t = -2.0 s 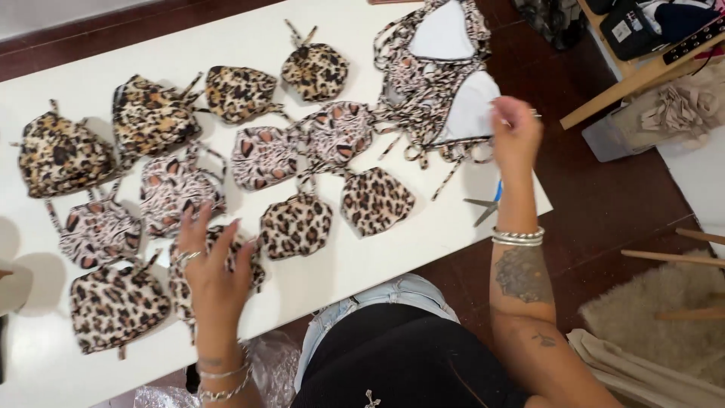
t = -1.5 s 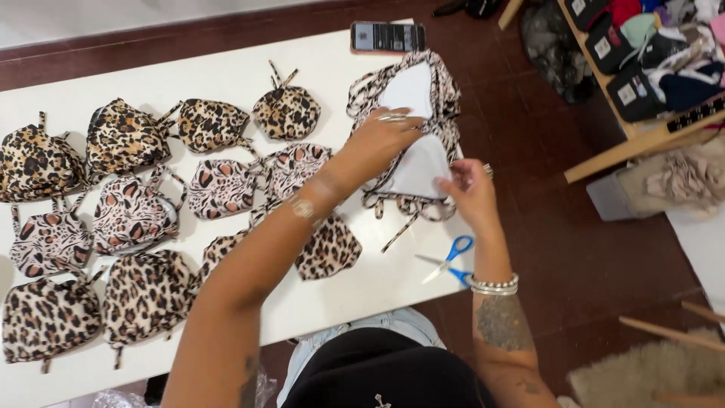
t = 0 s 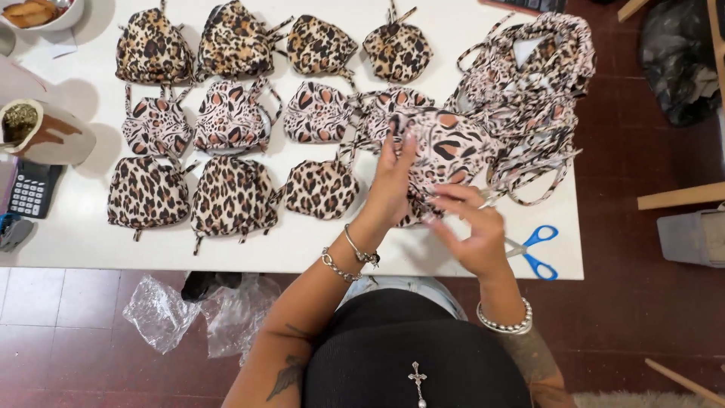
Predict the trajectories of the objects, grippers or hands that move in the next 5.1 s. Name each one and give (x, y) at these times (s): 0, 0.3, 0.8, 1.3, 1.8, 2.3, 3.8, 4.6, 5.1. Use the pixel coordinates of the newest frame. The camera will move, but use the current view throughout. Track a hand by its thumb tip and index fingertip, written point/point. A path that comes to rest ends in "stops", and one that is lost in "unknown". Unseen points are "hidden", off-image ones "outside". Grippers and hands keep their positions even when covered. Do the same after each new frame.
pink animal-print bikini top: (444, 153) (439, 185) (442, 218) (436, 229) (420, 235) (422, 251) (306, 262) (63, 77) (147, 120)
left hand: (416, 139)/(399, 130) (424, 191)/(414, 165) (406, 220)/(406, 199) (402, 230)/(403, 206) (377, 251)/(390, 244) (396, 264)/(413, 246) (274, 270)/(275, 265) (49, 90)/(31, 91) (132, 134)/(106, 96)
right hand: (431, 215)/(434, 202) (478, 167)/(462, 175) (515, 180)/(473, 153) (485, 174)/(477, 163) (455, 167)/(432, 168) (440, 161)/(419, 178) (307, 251)/(289, 240) (33, 100)/(67, 90) (112, 111)/(167, 100)

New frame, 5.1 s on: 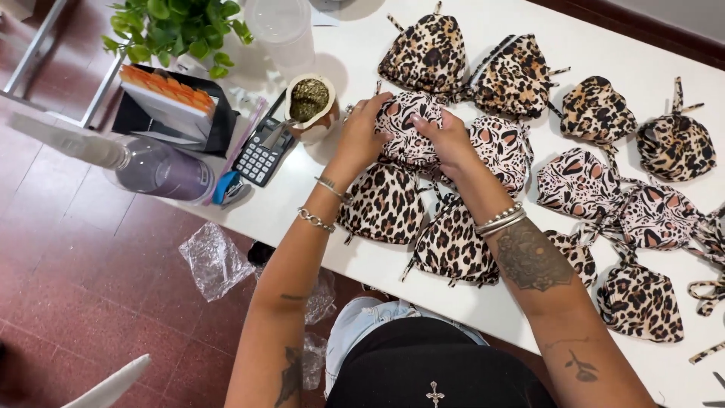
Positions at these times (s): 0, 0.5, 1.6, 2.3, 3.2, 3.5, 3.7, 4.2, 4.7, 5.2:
pink animal-print bikini top: (408, 127) (413, 78) (410, 128) stops
left hand: (393, 138)/(390, 94) (402, 91)/(390, 46) (399, 145)/(386, 103) (663, 318)/(664, 251) outside outside outside outside outside outside
right hand: (415, 121)/(442, 117) (424, 73)/(425, 65) (493, 227)/(517, 170) outside outside outside outside outside outside outside

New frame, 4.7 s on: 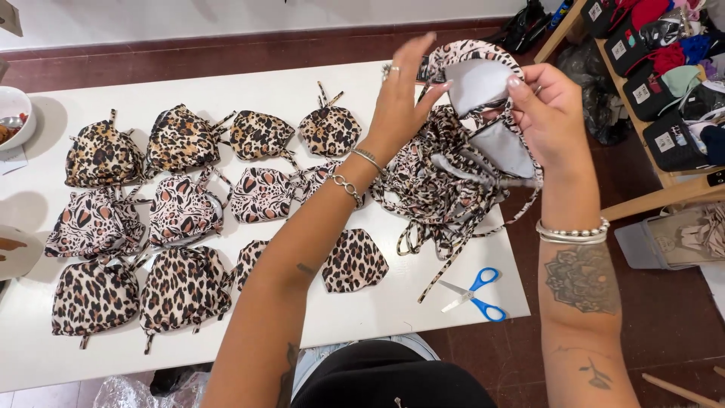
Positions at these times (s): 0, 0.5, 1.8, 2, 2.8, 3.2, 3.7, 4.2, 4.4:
pink animal-print bikini top: (489, 108) (498, 141) (530, 63) (510, 124) (373, 208) (338, 228) (353, 257) (342, 307) (352, 314)
left hand: (449, 83)/(438, 42) (484, 93)/(494, 71) (475, 22)/(458, 8) (416, 166)/(446, 156) (352, 218)/(357, 206) (333, 252)/(298, 221) (302, 260)/(307, 267) (323, 340)/(345, 295) (345, 319)/(355, 296)
right hand: (508, 84)/(507, 82) (515, 107)/(511, 101) unknown

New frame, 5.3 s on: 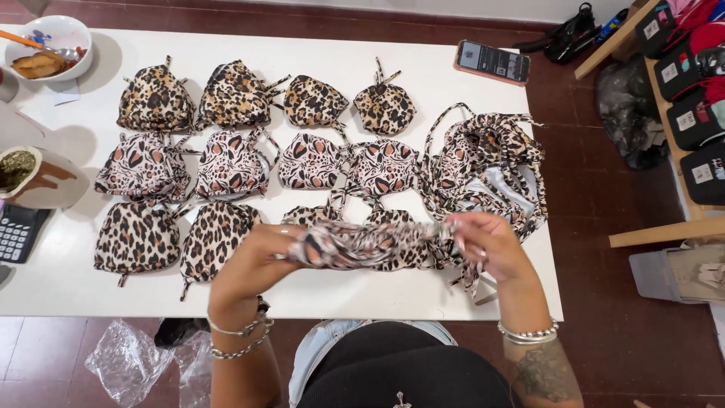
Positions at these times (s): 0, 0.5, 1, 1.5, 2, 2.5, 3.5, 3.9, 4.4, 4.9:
pink animal-print bikini top: (362, 246) (404, 244) (377, 274) (312, 156) (309, 159) (317, 157) (310, 161) stops
golden leopard-print bikini top: (501, 142) (501, 142) (501, 142) (501, 142) (501, 142) (501, 142) (501, 142) (513, 150) (538, 136) (501, 108)
left hand: (323, 263)/(329, 260) (383, 247)/(388, 246) (342, 277)/(330, 285) (306, 147)/(307, 139) (323, 165)/(306, 128) (332, 179)/(307, 141) (454, 177)/(490, 157) (477, 153)/(494, 152) (543, 67)/(558, 60) (477, 35)/(471, 36)
right hand: (457, 225)/(445, 218) (410, 230)/(390, 223) (426, 191)/(421, 191) (303, 153)/(315, 140) (313, 145)/(318, 145) (346, 170)/(353, 134) (497, 231)/(511, 226) (496, 225)/(517, 212) (575, 185)/(585, 179) (604, 157)/(599, 157)

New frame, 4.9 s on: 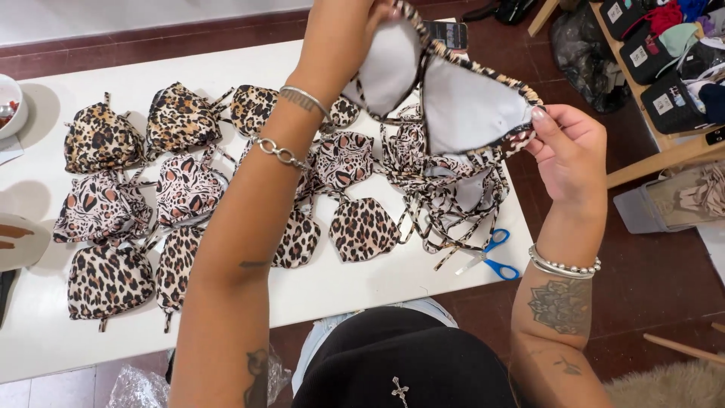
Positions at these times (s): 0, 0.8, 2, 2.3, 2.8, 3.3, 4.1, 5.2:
golden leopard-print bikini top: (436, 85) (426, 146) (388, 206) (384, 206) (374, 209) (384, 185) (344, 215) (353, 212)
left hand: (390, 18)/(385, 20) (377, 190)/(405, 114) (332, 207)/(342, 211) (327, 210)/(320, 220) (313, 217)/(306, 225) (285, 192)/(304, 182) (323, 245)/(337, 194) (327, 241)/(334, 169)
right hand: (534, 114)/(531, 114) (489, 116)/(477, 105) (412, 164)/(405, 161) (416, 150)/(395, 159) (413, 147)/(400, 150) (404, 126)/(402, 124) (422, 102)/(419, 140) (368, 182)/(361, 174)

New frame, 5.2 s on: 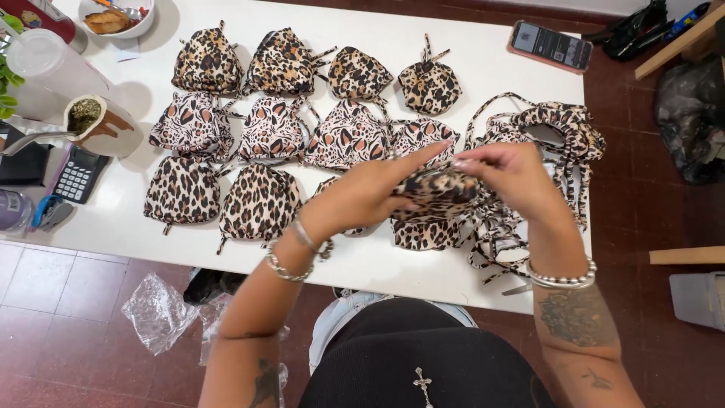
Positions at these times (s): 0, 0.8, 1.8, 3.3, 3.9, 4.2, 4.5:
golden leopard-print bikini top: (436, 193) (438, 199) (430, 74) stops
leopard-print bikini top with white lining: (557, 130) (557, 130) (557, 130) (543, 144) (664, 86) (596, 125) (562, 148)
left hand: (409, 211)/(447, 143) (422, 203)/(430, 190) (407, 96)/(407, 59) (553, 154)/(565, 151) outside (562, 83)/(602, 93) (547, 151)/(568, 130)
right hand: (461, 168)/(456, 158) (484, 122)/(468, 123) (420, 76)/(432, 60) (576, 184)/(581, 184) outside (716, 125)/(723, 144) (643, 108)/(658, 129)

